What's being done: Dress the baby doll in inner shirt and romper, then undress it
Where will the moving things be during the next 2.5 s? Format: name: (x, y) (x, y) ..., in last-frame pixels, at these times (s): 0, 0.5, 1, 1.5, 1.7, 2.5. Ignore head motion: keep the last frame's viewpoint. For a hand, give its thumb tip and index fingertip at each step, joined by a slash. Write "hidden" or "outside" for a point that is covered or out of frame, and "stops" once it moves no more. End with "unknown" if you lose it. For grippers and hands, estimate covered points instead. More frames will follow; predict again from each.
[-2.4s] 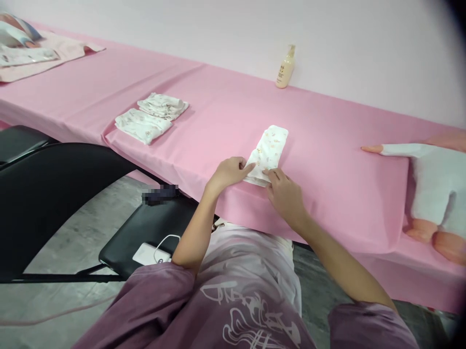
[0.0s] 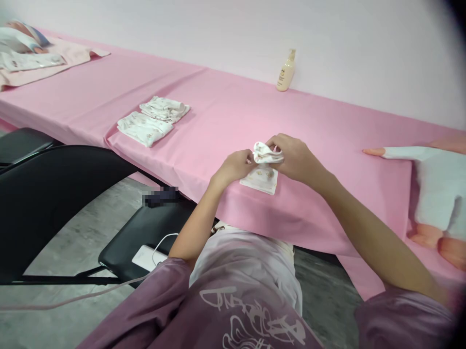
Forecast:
white baby garment with orange print: (264, 165) (259, 174) (264, 162) (258, 173) (260, 175) (258, 178)
left hand: (257, 163)/(256, 162) (250, 163)/(258, 157) (260, 161)/(260, 154) (254, 154)/(258, 156) (262, 159)/(253, 162) (264, 185)/(259, 168)
right hand: (264, 160)/(266, 155) (262, 186)/(254, 177) (267, 150)/(269, 148) (261, 177)/(265, 163) (260, 180)/(275, 161) (263, 177)/(269, 165)

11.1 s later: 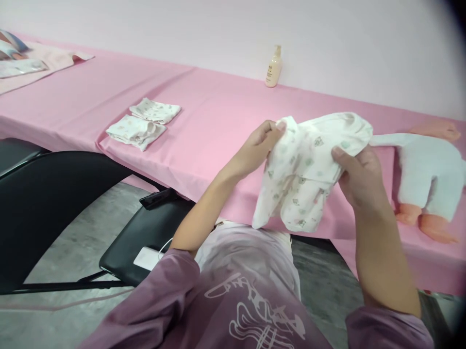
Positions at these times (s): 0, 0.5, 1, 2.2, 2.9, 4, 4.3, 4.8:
white long-sleeved baby shirt with green print: (306, 165) (292, 148) (293, 143) (292, 141) (282, 140) (288, 140) (281, 136) (281, 133)
left hand: (291, 119)/(279, 141) (291, 111)/(283, 115) (279, 118)/(277, 111) (291, 105)/(287, 99) (239, 107)/(237, 113) (239, 98)/(234, 109) (238, 93)/(231, 107) (269, 121)/(266, 116)
right hand: (328, 151)/(327, 138) (307, 130)/(310, 125) (307, 131)/(316, 122) (289, 89)/(287, 92) (283, 131)/(282, 128) (359, 127)/(355, 130) (346, 136)/(348, 134) (298, 140)/(298, 131)

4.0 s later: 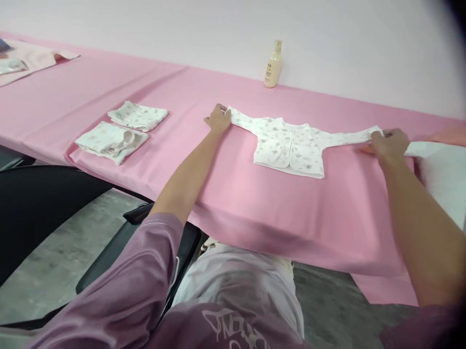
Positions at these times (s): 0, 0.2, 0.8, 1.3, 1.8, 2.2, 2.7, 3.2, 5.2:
white long-sleeved baby shirt with green print: (290, 147) (283, 143) (282, 141) (282, 141) (283, 144) (280, 143) (272, 147) (275, 142) (275, 145)
left hand: (234, 101)/(229, 113) (232, 95)/(225, 111) (268, 128)/(265, 122) (267, 154)/(270, 138) (280, 163)/(277, 161) (249, 139)/(250, 143) (236, 145)/(238, 135) (278, 132)/(274, 131) unknown
right hand: (372, 134)/(368, 137) (357, 144)/(360, 142) (302, 151)/(302, 139) (295, 170)/(290, 151) (277, 127)/(283, 127) (264, 108)/(274, 115) (261, 120)/(261, 116) (278, 162)/(289, 163) unknown

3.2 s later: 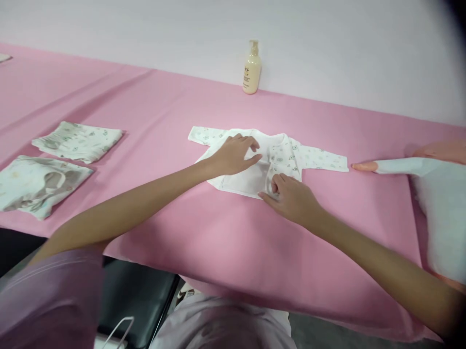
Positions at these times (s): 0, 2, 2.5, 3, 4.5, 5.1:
baby doll with white cloth body: (446, 199) (446, 199) (446, 199) (358, 174) (302, 162) (303, 159)

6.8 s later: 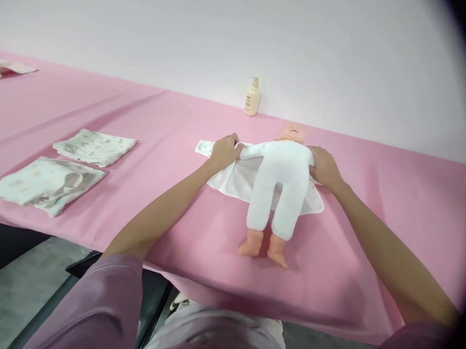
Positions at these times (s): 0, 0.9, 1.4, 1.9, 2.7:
white long-sleeved baby shirt with green print: (246, 178) (256, 179) (262, 184) stops
baby doll with white cloth body: (285, 166) (254, 166) (253, 170) (246, 164) (247, 162)
left hand: (241, 145)/(238, 146) (246, 142)/(241, 141) (286, 164)/(288, 152) (288, 172)/(296, 166) (303, 165)/(296, 160)
right hand: (302, 164)/(300, 152) (274, 165)/(276, 151) (297, 161)/(294, 168) (297, 176)/(293, 170) (300, 165)/(301, 168)

